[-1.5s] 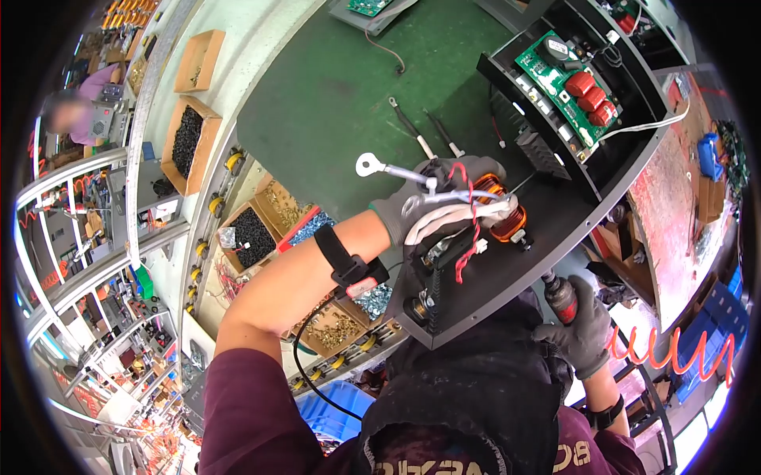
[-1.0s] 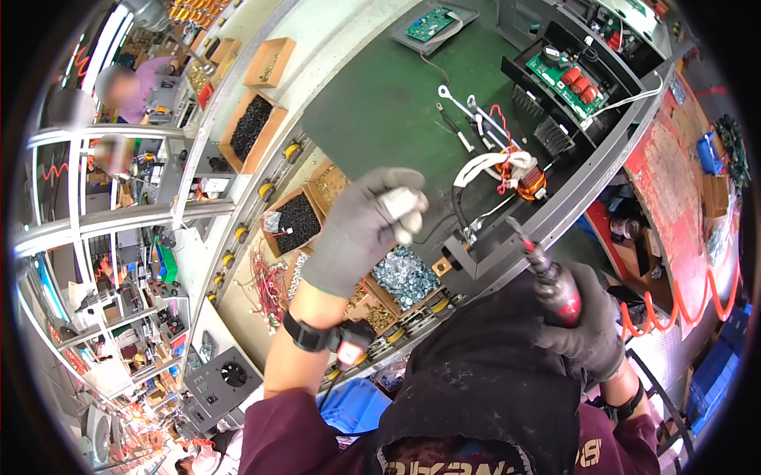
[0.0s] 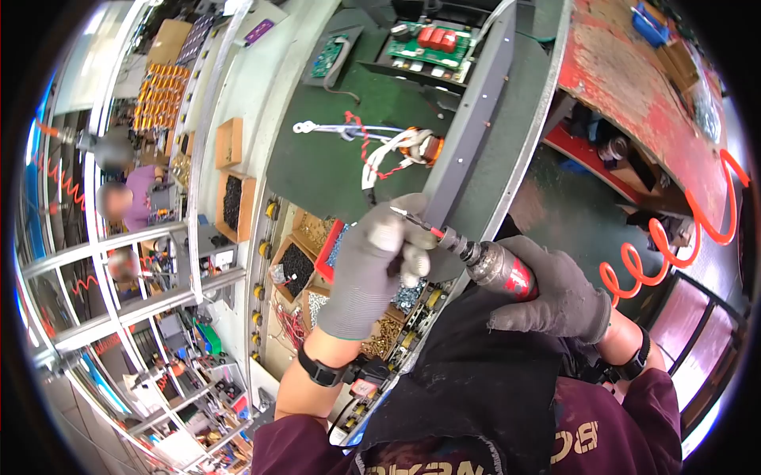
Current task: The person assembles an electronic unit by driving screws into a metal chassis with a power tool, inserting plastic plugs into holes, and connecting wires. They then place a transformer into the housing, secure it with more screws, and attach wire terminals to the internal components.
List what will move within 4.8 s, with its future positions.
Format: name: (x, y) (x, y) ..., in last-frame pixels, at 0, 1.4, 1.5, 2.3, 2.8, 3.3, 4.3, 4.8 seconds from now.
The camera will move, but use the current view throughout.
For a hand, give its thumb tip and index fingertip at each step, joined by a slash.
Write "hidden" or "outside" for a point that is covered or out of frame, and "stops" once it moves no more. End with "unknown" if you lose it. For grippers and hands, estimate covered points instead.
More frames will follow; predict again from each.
red pneumatic screwdriver: (502, 271) (529, 209) (529, 208) (523, 201) (521, 198) (522, 197) hidden hidden
dark gray metal chassis: (470, 119) (470, 119) (470, 119) (470, 119) (470, 119) (470, 119) (464, 128) (434, 98)
small silver screw: (397, 210) (473, 165) (474, 164) (469, 166) (467, 166) hidden hidden hidden
left hand: (373, 206)/(406, 206) (412, 152)/(417, 131) (414, 150)/(416, 130) (408, 148)/(416, 129) (414, 146)/(417, 132) (415, 146)/(417, 130) (378, 212)/(377, 195) (396, 220)/(402, 218)
right hand: (496, 326)/(498, 250) (526, 234)/(534, 209) (526, 232)/(533, 209) (521, 225)/(531, 197) (519, 217)/(531, 192) (522, 221)/(534, 185) unknown

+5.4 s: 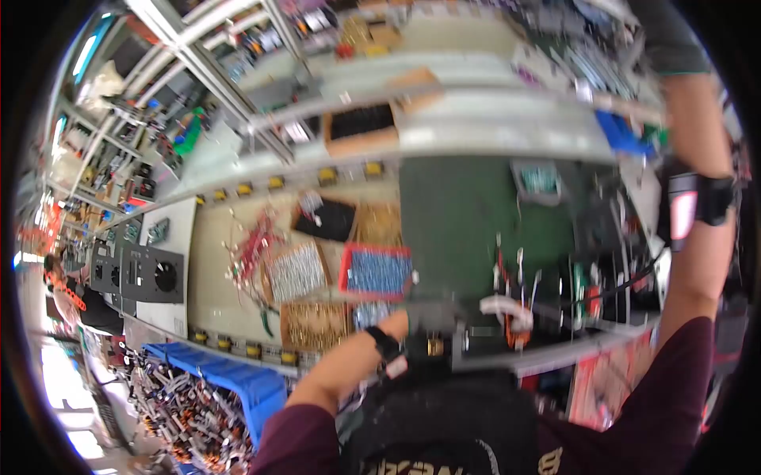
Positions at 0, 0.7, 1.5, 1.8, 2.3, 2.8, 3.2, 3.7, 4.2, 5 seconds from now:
silver long-shaft pneumatic wrench: (560, 144) (593, 335) (584, 339) (584, 340) (615, 287) outside outside stops
dark gray metal chassis: (547, 332) (537, 340) (527, 339) (528, 338) (538, 332) (543, 332) (543, 332) (543, 334) (507, 274) (450, 314)
copper toroidal transformer with leads: (517, 327) (517, 327) (517, 327) (517, 327) (517, 327) (517, 327) (517, 327) (517, 327) (470, 240) (432, 279)
left hand: (455, 329)/(460, 329) (482, 317)/(475, 316) (467, 315)/(466, 312) (466, 315)/(462, 313) (470, 319)/(466, 313) (468, 332)/(462, 306) (468, 331)/(463, 306) (481, 317)/(472, 315) (422, 229)/(427, 221) (370, 281)/(351, 265)
right hand: outside (624, 319)/(617, 310) (612, 323)/(606, 320) (613, 322)/(605, 319) (651, 260)/(639, 245) outside outside (604, 236)/(613, 233) (551, 354)/(597, 332) (513, 412)/(519, 402)

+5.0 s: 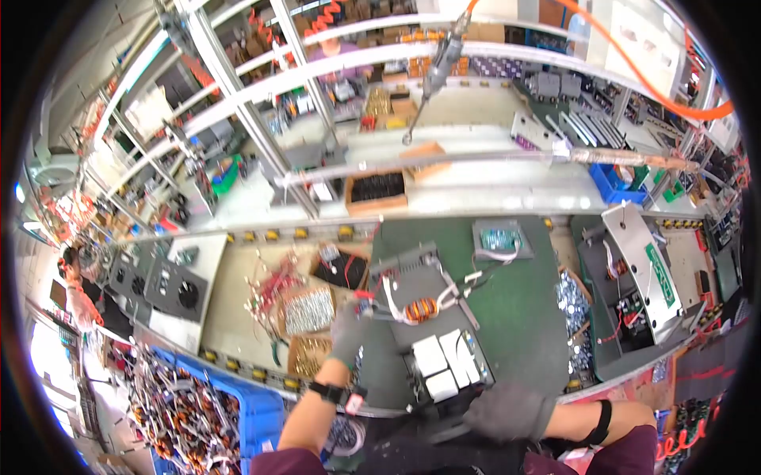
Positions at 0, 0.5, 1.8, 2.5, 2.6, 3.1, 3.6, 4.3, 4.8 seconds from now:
dark gray metal chassis: (435, 342) (428, 341) (438, 336) (438, 336) (438, 336) (438, 336) (439, 337) (388, 327) (432, 291)
copper toroidal transformer with leads: (421, 311) (417, 314) (433, 290) (433, 290) (433, 290) (433, 290) (433, 290) (388, 287) (404, 282)
left hand: (371, 314)/(357, 301) (381, 361)/(370, 352) (386, 368)/(392, 368) (391, 343)/(390, 333) (394, 334)/(394, 318) (395, 289)/(392, 278) (396, 321)/(390, 298) (338, 421)/(342, 407) (397, 406)/(403, 393)
right hand: (484, 421)/(489, 412) (479, 425)/(474, 419) (489, 324)/(482, 328) (537, 331)/(531, 331) (531, 339)/(526, 338) (519, 340)/(514, 339) (475, 341)/(480, 336) (440, 321)/(445, 315) (453, 271)/(445, 262)

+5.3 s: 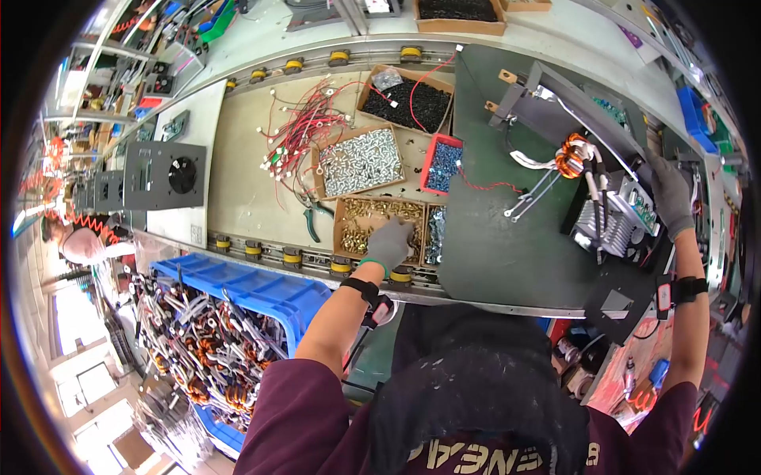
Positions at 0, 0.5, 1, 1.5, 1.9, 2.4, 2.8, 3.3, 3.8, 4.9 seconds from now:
red pneumatic screwdriver: (629, 378) (629, 378) (623, 380) (620, 381) (699, 367) hidden hidden (740, 235) (729, 233) hidden
dark gray metal chassis: (606, 178) (646, 183) stops
copper toroidal transformer with leads: (572, 156) (620, 172) stops
left hand: (404, 245)/(407, 233) (402, 238)/(407, 237) (461, 267)/(445, 260) (590, 243)/(581, 244) (695, 192)/(684, 190) (711, 198)/(697, 221) (710, 186)/(694, 222) (636, 135)/(631, 148) (637, 147)/(637, 160) (694, 172)/(684, 188)
right hand: (658, 174)/(648, 149) (694, 306)/(706, 285) (648, 360)/(654, 352) (627, 364)/(622, 364) (696, 371)/(697, 362) unknown

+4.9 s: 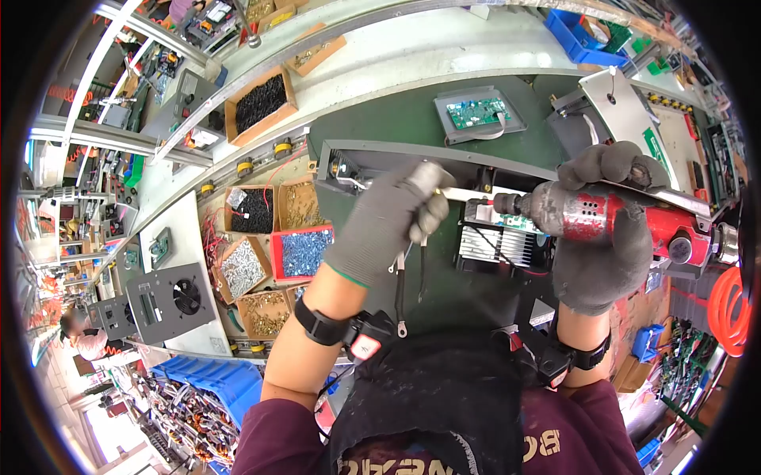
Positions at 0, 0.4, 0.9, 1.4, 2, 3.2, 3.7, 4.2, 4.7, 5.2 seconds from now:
red pneumatic screwdriver: (589, 215) (605, 226) (637, 200) (644, 181) (624, 230) (548, 155) (535, 142) (530, 147) (537, 146) (562, 267)
left hand: (429, 172)/(445, 195) (356, 228)/(363, 232) (368, 228)/(371, 229) (382, 177)/(390, 189) (427, 203)/(427, 201) (486, 179)/(483, 162) (462, 184)/(464, 152) (462, 191)/(466, 153) (457, 209)/(461, 179) (462, 225)/(485, 234)
right hand: (631, 223)/(635, 169) (638, 222)/(639, 189) (666, 191)/(650, 152) (677, 170)/(653, 128) (659, 219)/(643, 181) (529, 146)/(543, 110) (508, 137)/(516, 104) (502, 139)/(509, 114) (505, 133)/(505, 121) (579, 272)/(594, 206)

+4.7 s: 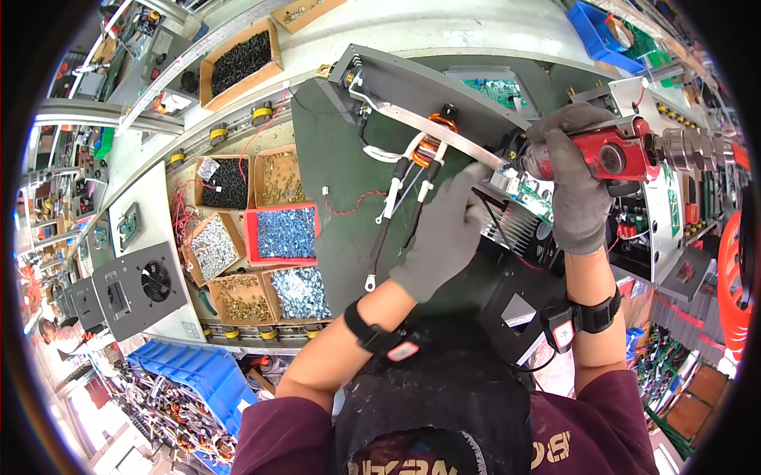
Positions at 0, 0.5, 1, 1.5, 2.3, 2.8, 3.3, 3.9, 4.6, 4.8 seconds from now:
red pneumatic screwdriver: (589, 157) (622, 321) (614, 337) (601, 299) (590, 260) (619, 239) (620, 223) (610, 219) (610, 339) (611, 360)
left hand: (473, 204)/(480, 170) (486, 230)/(508, 242) (498, 248)/(507, 285) (399, 244)/(404, 248) (469, 201)/(475, 221) (480, 171)/(506, 187) (482, 192)/(498, 205) (487, 192)/(499, 207) (483, 251)/(507, 262) (489, 259)/(511, 264)
right hand: (553, 133)/(557, 120) (638, 331)/(667, 264) (625, 346)/(652, 294) (623, 307)/(643, 246) (615, 249)/(617, 216) (601, 219)/(631, 188) (603, 206)/(629, 175) (583, 196)/(616, 172) (623, 350)/(656, 292) (622, 375)/(656, 317)

